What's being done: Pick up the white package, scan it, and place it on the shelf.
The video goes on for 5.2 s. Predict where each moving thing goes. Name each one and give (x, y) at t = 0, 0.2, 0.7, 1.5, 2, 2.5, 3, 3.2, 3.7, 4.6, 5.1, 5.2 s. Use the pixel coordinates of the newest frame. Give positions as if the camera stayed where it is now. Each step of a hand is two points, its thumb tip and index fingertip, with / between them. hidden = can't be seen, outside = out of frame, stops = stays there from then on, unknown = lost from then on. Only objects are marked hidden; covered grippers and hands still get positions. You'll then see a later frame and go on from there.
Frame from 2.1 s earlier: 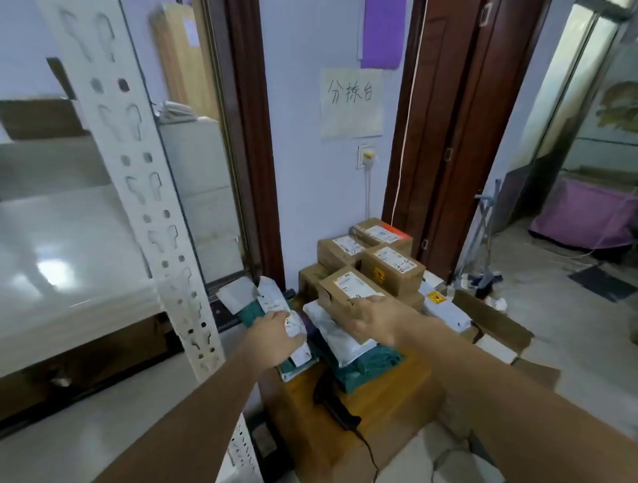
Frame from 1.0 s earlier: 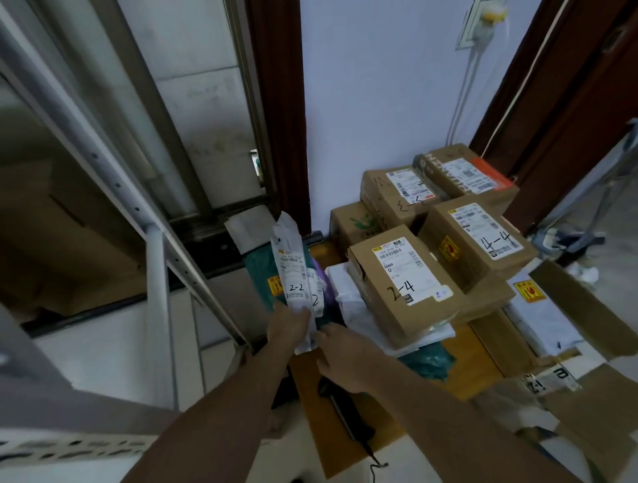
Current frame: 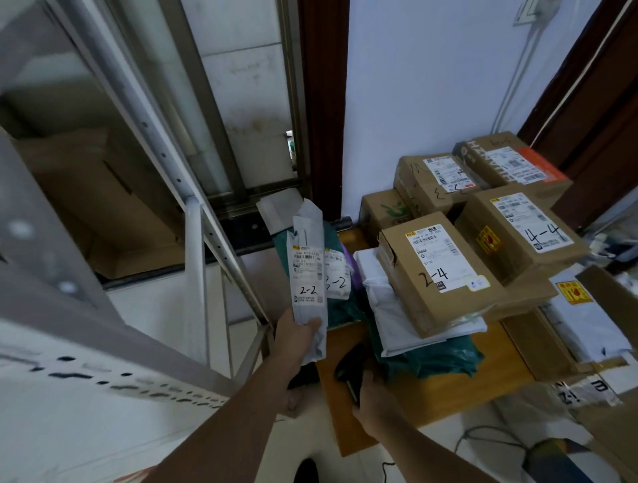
long narrow white package: (308, 279) (292, 283) (309, 270) (375, 246) (372, 259) (303, 417) hidden hidden hidden hidden hidden hidden
black handheld barcode scanner: (352, 368) (343, 368) (369, 301) (421, 292) (429, 305) outside hidden hidden hidden hidden hidden hidden
left hand: (321, 323)/(317, 310) (302, 326)/(295, 309) (323, 301)/(319, 294) (389, 307)/(394, 301) (377, 318)/(385, 316) (337, 434)/(330, 394) outside unknown
right hand: (348, 404)/(366, 368) (331, 407)/(348, 360) (348, 320)/(352, 312) (392, 319)/(400, 323) (399, 333)/(409, 343) outside unknown

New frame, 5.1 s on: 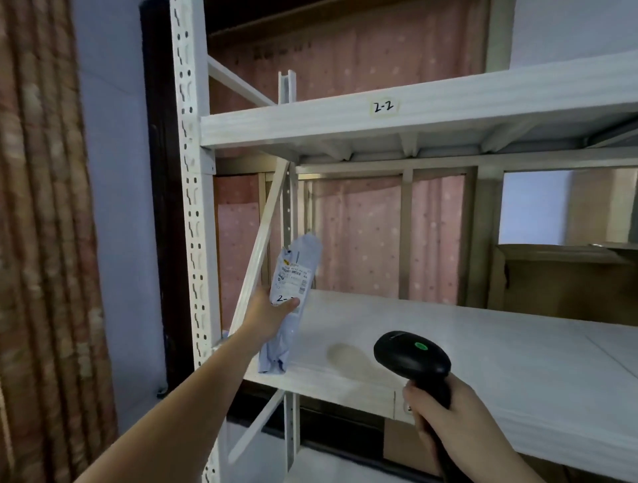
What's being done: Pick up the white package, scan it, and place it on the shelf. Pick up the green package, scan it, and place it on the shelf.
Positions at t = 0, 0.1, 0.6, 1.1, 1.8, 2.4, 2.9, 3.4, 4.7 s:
black handheld barcode scanner: (416, 367) (412, 362) (376, 336) (532, 405) hidden hidden hidden hidden hidden
left hand: (297, 304)/(287, 291) (296, 303)/(287, 295) (307, 316)/(285, 308) (515, 351)/(492, 307) unknown
right hand: (406, 391)/(412, 405) (399, 384)/(408, 399) (371, 355)/(377, 365) (530, 438)/(538, 453) unknown

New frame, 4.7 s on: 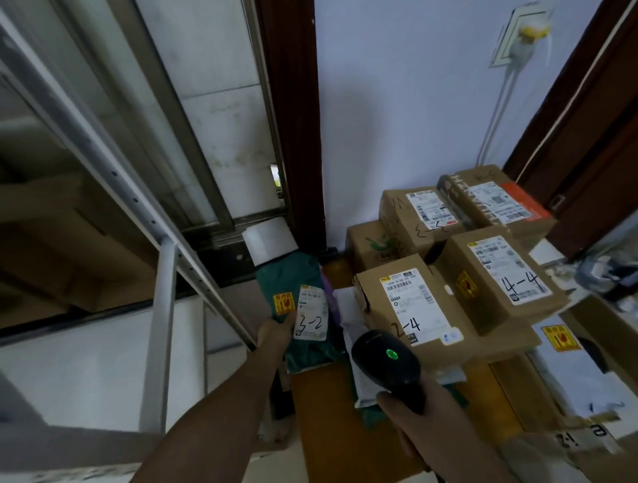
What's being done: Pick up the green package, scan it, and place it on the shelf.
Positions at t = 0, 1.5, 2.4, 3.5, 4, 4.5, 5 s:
black handheld barcode scanner: (389, 367) (351, 363) hidden hidden hidden hidden hidden
green package with yellow sticker: (299, 311) (276, 315) outside hidden hidden hidden hidden
left hand: (298, 308)/(292, 319) (271, 357)/(273, 345) outside unknown
right hand: (377, 395)/(377, 372) (342, 395)/(349, 410) unknown

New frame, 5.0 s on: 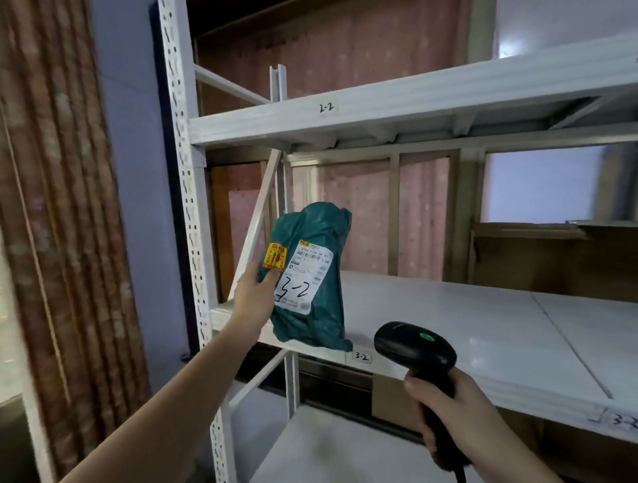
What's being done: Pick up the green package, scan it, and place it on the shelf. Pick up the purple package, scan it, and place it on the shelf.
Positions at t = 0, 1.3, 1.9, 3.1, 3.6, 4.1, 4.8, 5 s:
left hand: (276, 265)/(281, 265) (354, 267)/(347, 248) outside unknown

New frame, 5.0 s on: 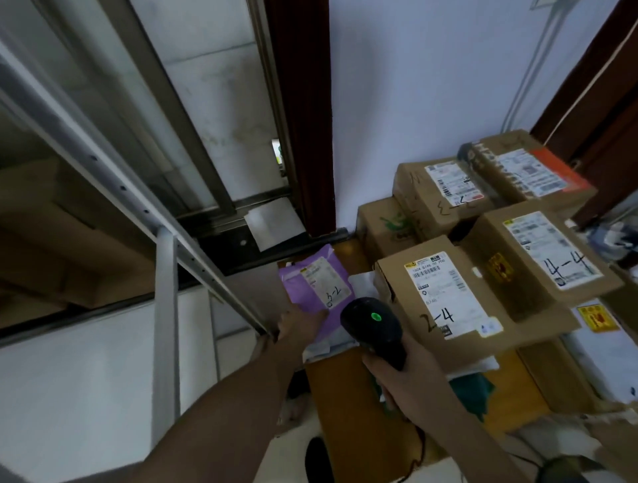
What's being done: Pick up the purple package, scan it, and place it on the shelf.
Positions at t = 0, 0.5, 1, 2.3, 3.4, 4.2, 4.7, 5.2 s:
black handheld barcode scanner: (375, 330) (379, 321) (368, 324) outside outside hidden hidden hidden
purple package: (317, 290) (319, 288) (304, 294) (329, 359) outside hidden hidden hidden
left hand: (328, 305)/(298, 310) (317, 300)/(289, 304) (286, 296)/(282, 291) (302, 403)/(309, 375) outside unknown
right hand: (367, 357)/(370, 346) (370, 347)/(373, 339) (357, 354)/(364, 348) outside outside unknown

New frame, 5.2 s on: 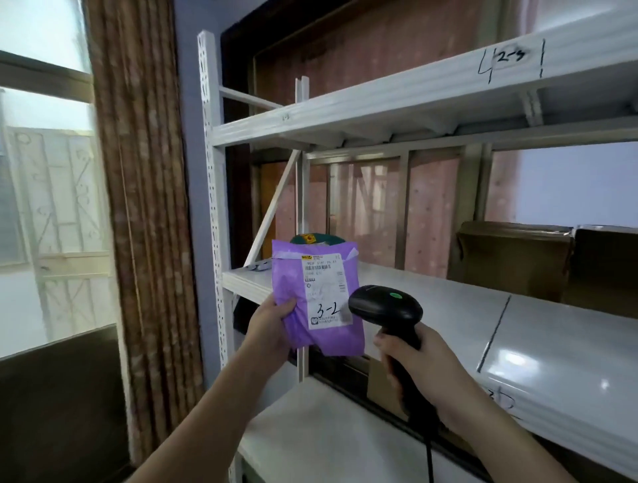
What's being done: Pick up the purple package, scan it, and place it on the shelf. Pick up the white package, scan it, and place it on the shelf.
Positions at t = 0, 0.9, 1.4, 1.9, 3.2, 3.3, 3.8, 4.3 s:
black handheld barcode scanner: (389, 316) (419, 303) (417, 326) outside hidden hidden hidden hidden
purple package: (318, 296) (351, 286) (348, 273) hidden hidden hidden hidden hidden
left hand: (294, 302)/(300, 290) (373, 302)/(371, 293) (368, 282)/(372, 275) outside unknown
right hand: (376, 338)/(384, 353) (403, 318)/(408, 337) (403, 343)/(406, 357) outside unknown

